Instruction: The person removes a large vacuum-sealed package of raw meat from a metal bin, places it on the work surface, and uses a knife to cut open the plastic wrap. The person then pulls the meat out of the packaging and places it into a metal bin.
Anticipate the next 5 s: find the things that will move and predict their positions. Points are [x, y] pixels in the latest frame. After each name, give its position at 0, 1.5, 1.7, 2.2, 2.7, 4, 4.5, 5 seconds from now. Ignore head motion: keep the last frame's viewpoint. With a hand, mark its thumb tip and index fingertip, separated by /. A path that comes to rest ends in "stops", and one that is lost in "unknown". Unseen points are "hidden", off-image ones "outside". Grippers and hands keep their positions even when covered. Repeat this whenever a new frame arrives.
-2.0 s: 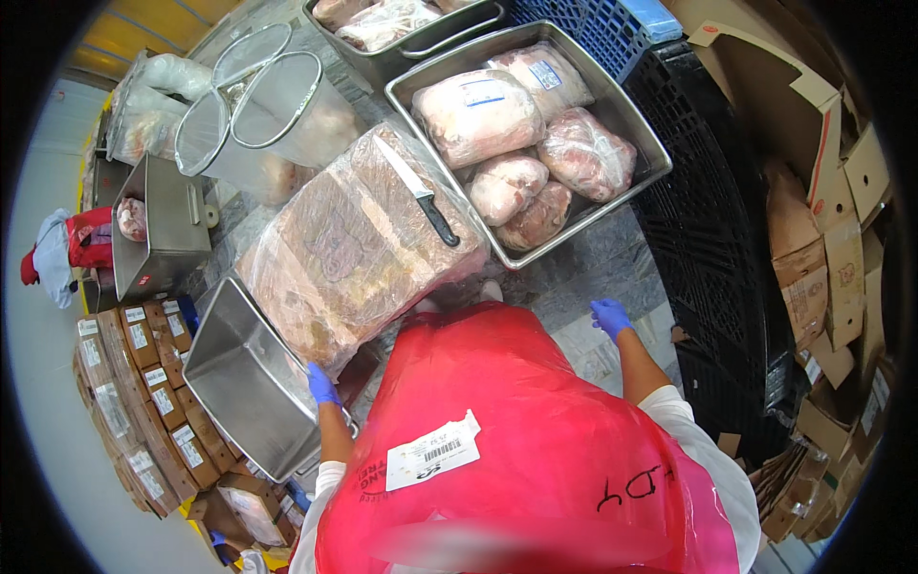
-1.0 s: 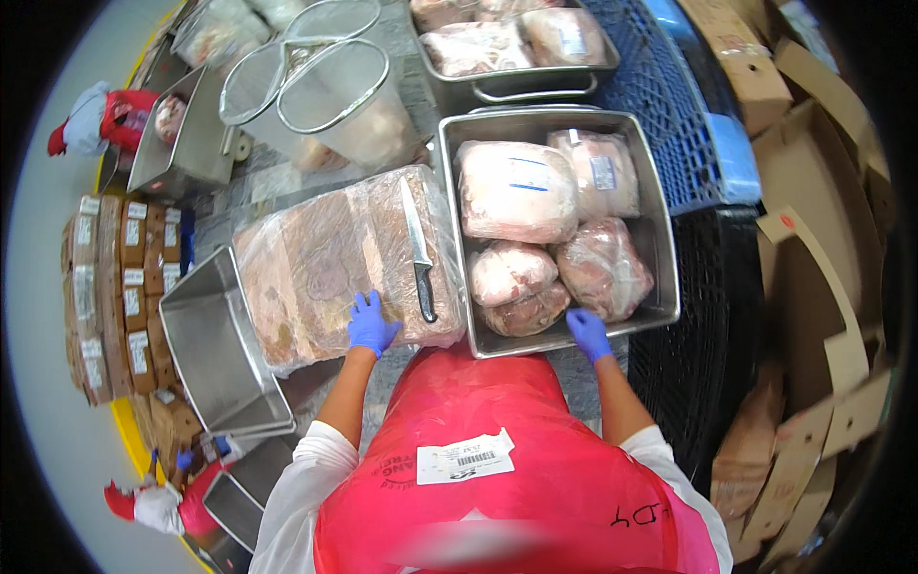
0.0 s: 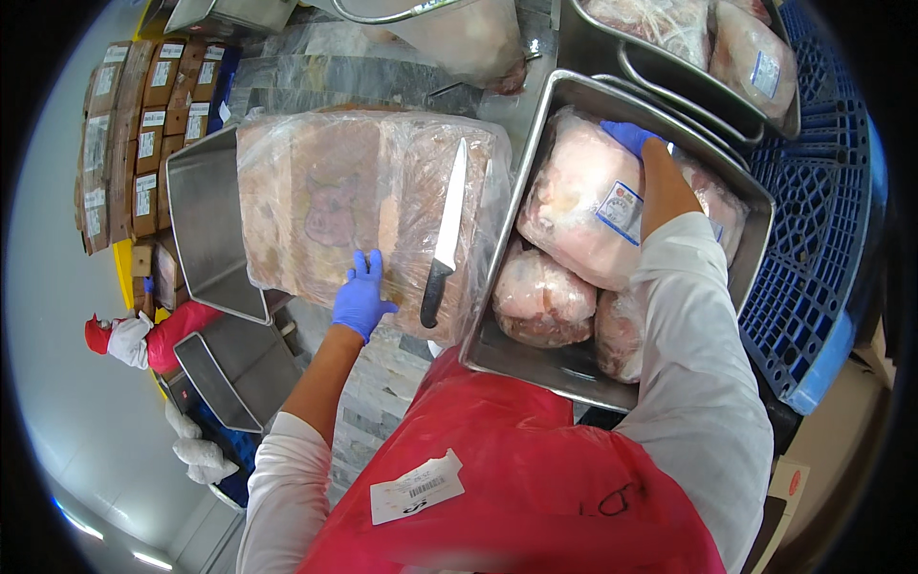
large raw pork leg: [588, 201] [625, 240] [623, 244] [616, 245] [609, 293] [274, 246] [294, 237] [296, 245]
clear plastic wrap: [588, 201] [625, 240] [623, 244] [616, 245] [609, 293] [274, 246] [288, 230] [280, 242]
left hand: [391, 309]/[373, 250] [529, 215]/[520, 195] [587, 175]/[570, 165] [594, 141]/[604, 161] [582, 193]/[583, 198] [261, 215]/[235, 178] [268, 219]/[238, 178] [223, 195]/[232, 193]
right hand: [600, 123]/[605, 114] [640, 330]/[645, 324] [663, 291]/[657, 284] [663, 293]/[654, 280] [662, 322]/[643, 309] [314, 215]/[343, 164] [272, 152]/[288, 143] [279, 216]/[267, 193]

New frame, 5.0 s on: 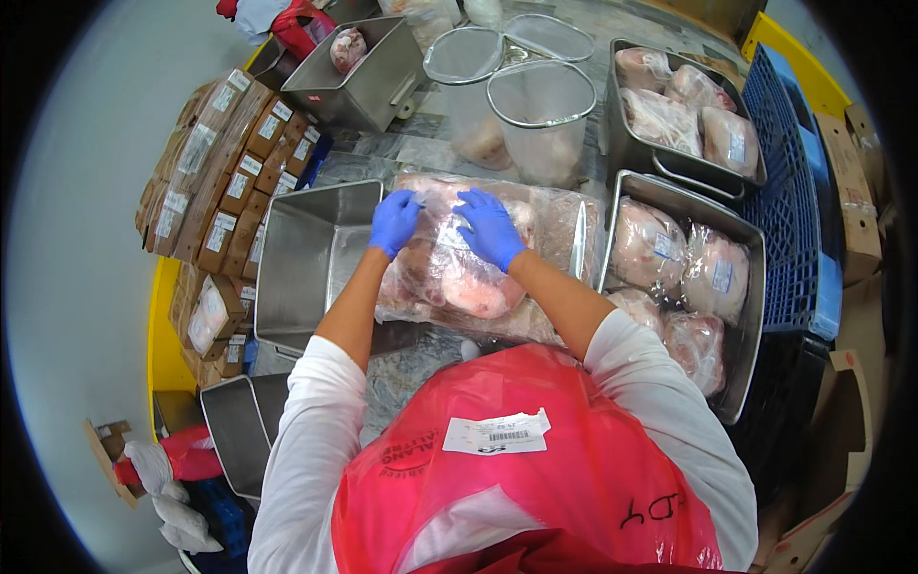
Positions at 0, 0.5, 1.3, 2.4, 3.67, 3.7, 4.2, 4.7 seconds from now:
large raw pork leg: [466, 255] [456, 241] [469, 245] [458, 247] [481, 258] [482, 258] [494, 257] [492, 251]
clear plastic wrap: [452, 251] [430, 242] [450, 264] [424, 297] [471, 274] [472, 274] [479, 285] [476, 282]
left hand: [418, 198]/[417, 204] [358, 223]/[364, 223] [395, 282]/[403, 285] [384, 353]/[376, 340] [416, 262]/[405, 232] [418, 262]/[408, 235] [419, 318]/[418, 316] [458, 315]/[444, 309]
right hand: [458, 230]/[455, 209] [512, 212]/[513, 205] [579, 246]/[582, 253] [400, 307]/[399, 300] [553, 296]/[578, 288] [553, 296]/[574, 291] [474, 344]/[486, 337] [473, 344]/[476, 344]

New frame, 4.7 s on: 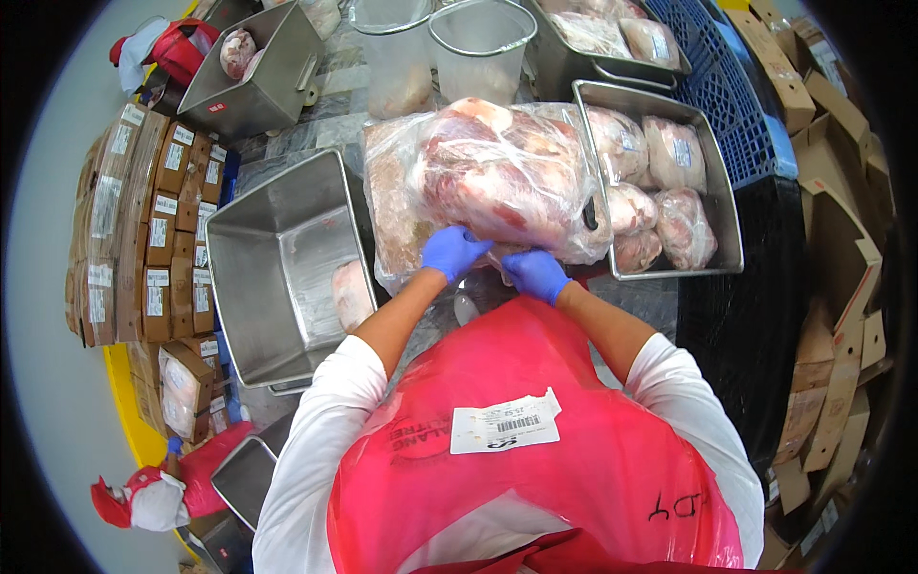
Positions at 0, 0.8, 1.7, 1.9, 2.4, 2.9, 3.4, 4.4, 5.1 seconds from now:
clear plastic wrap: [491, 208] [486, 219] [467, 198] [466, 207] [474, 203] [489, 210] [482, 209] [427, 217] [457, 213]
left hand: [487, 247]/[464, 251] [423, 230]/[424, 233] [408, 203]/[411, 206] [417, 234]/[411, 232] [401, 210]/[398, 217] [436, 229]/[414, 219] [441, 239]/[421, 216] [322, 279]/[327, 274] [443, 235]/[467, 249]
right hand: [510, 273]/[513, 272] [531, 275]/[533, 273] [541, 225]/[551, 175] [537, 232]/[542, 177] [568, 222]/[563, 170] [589, 191]/[572, 146] [587, 193]/[571, 148] [580, 194]/[572, 153] [586, 202]/[586, 159]

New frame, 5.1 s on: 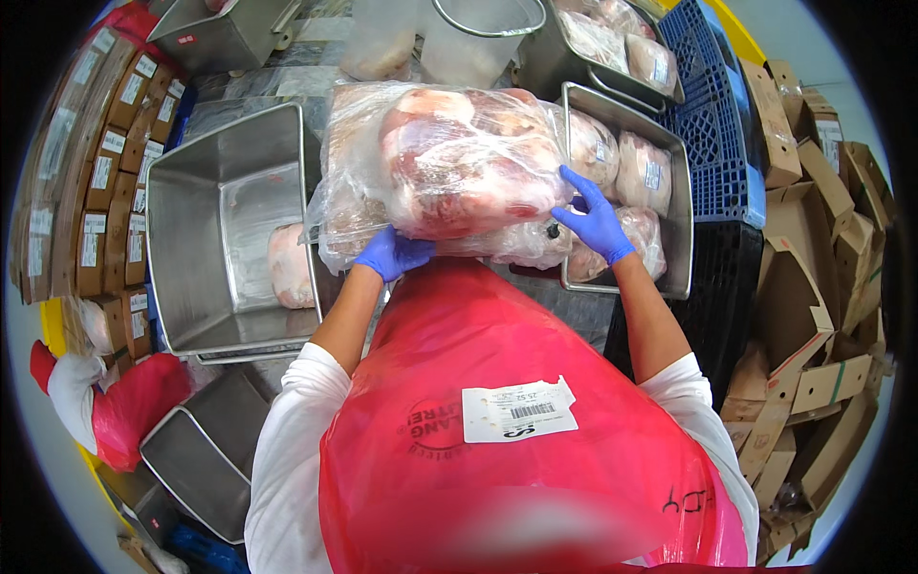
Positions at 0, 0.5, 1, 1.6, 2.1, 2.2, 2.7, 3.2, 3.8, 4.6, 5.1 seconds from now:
large raw pork leg: [470, 161] [464, 167] [459, 160] [468, 174] [461, 139] [461, 136] [446, 128] stops
clear plastic wrap: [416, 194] [440, 194] [435, 184] [454, 211] [452, 199] [444, 222] [372, 235] [390, 223] [417, 229] [376, 249] [372, 230]
white and blue label: hidden hidden hidden hidden hidden [466, 213] [461, 134] [461, 134] [451, 131] [385, 205] [383, 223]
left hand: [398, 215]/[420, 233] [371, 218]/[384, 238] [354, 196]/[374, 190] [346, 200]/[356, 197] [351, 177]/[339, 199] [357, 196]/[347, 218] [361, 266]/[369, 268] [427, 223]/[435, 218] [420, 211]/[435, 215] [372, 238]/[374, 234] [362, 215]/[384, 209]
right hand: [558, 213]/[568, 169] [526, 221]/[528, 199] [510, 220]/[505, 215] [556, 230]/[550, 234] [526, 231]/[525, 228] [513, 248]/[515, 250] [405, 269]/[411, 270] [409, 244]/[410, 229] [469, 158]/[461, 145] [407, 215]/[406, 212] [390, 247]/[387, 224]

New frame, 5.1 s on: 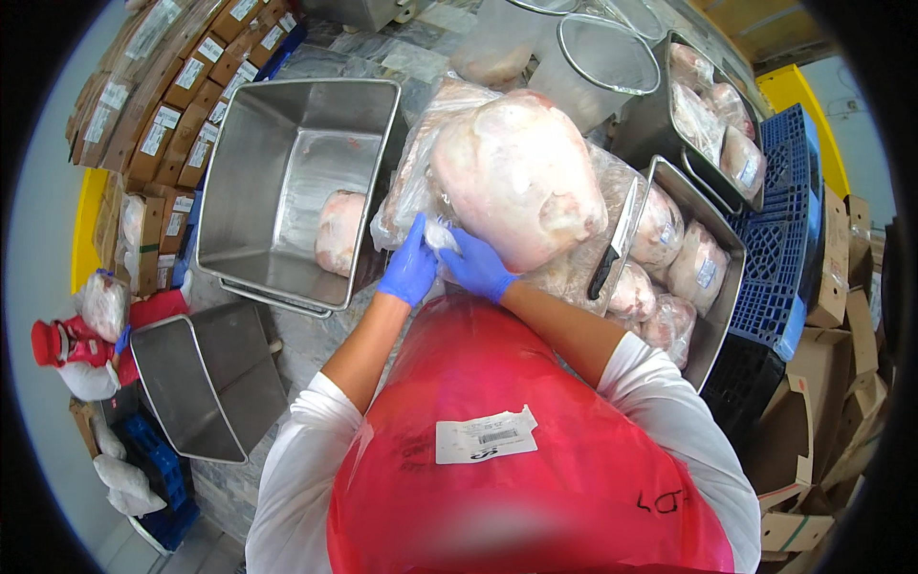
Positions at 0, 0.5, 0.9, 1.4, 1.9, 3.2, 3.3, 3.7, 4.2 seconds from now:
large raw pork leg: [516, 179] [516, 179] [533, 183] [634, 196] [657, 225] [578, 210] [577, 208] [572, 214] [558, 203]
clear plastic wrap: [427, 234] [435, 221] [439, 238] [455, 178] [434, 191] [496, 220] [492, 225] [455, 227] [471, 193]
left hand: [424, 217]/[446, 218] [440, 200]/[459, 198] [436, 201]/[454, 197] [340, 135]/[335, 164] [188, 177]/[196, 205] [476, 204]/[462, 192] [453, 221]/[440, 211] [332, 239]/[321, 233] [493, 160]/[486, 144]
right hand: [439, 257]/[443, 233] [475, 243]/[481, 214] [562, 208]/[590, 194] [608, 192]/[608, 181] [632, 215]/[644, 201] [592, 268]/[618, 255] [596, 246]/[616, 241] [619, 67]/[615, 71] [593, 198]/[607, 169]

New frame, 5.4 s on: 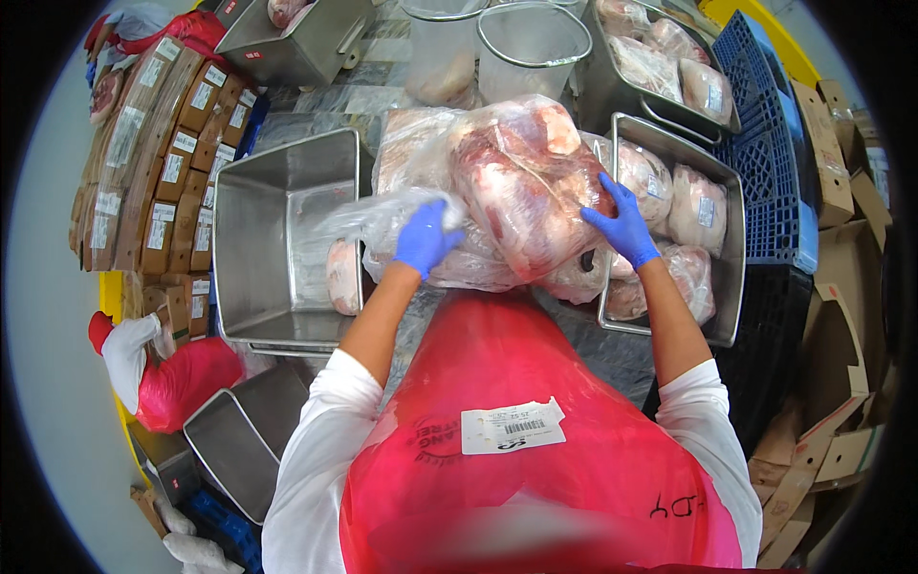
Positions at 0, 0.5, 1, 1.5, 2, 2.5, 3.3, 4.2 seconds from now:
large raw pork leg: [528, 187] [529, 187] [530, 189] [528, 183] [526, 188] [525, 189] [495, 167] [496, 159]
clear plastic wrap: [423, 230] [447, 234] [465, 242] [466, 238] [473, 241] [463, 246] [436, 207] [430, 197]
left hand: [448, 225]/[427, 201] [439, 235]/[385, 195] [464, 237]/[448, 222] [453, 197]/[462, 195] [446, 195]/[451, 197] [451, 218]/[453, 222] [383, 167]/[384, 167] [378, 176]/[382, 172]
right hand: [585, 215]/[604, 176] [582, 215]/[602, 177] [585, 216]/[602, 179] [597, 223]/[601, 197] [599, 265]/[598, 259] [588, 207]/[617, 187] [562, 148]/[566, 134] [513, 160]/[561, 115]

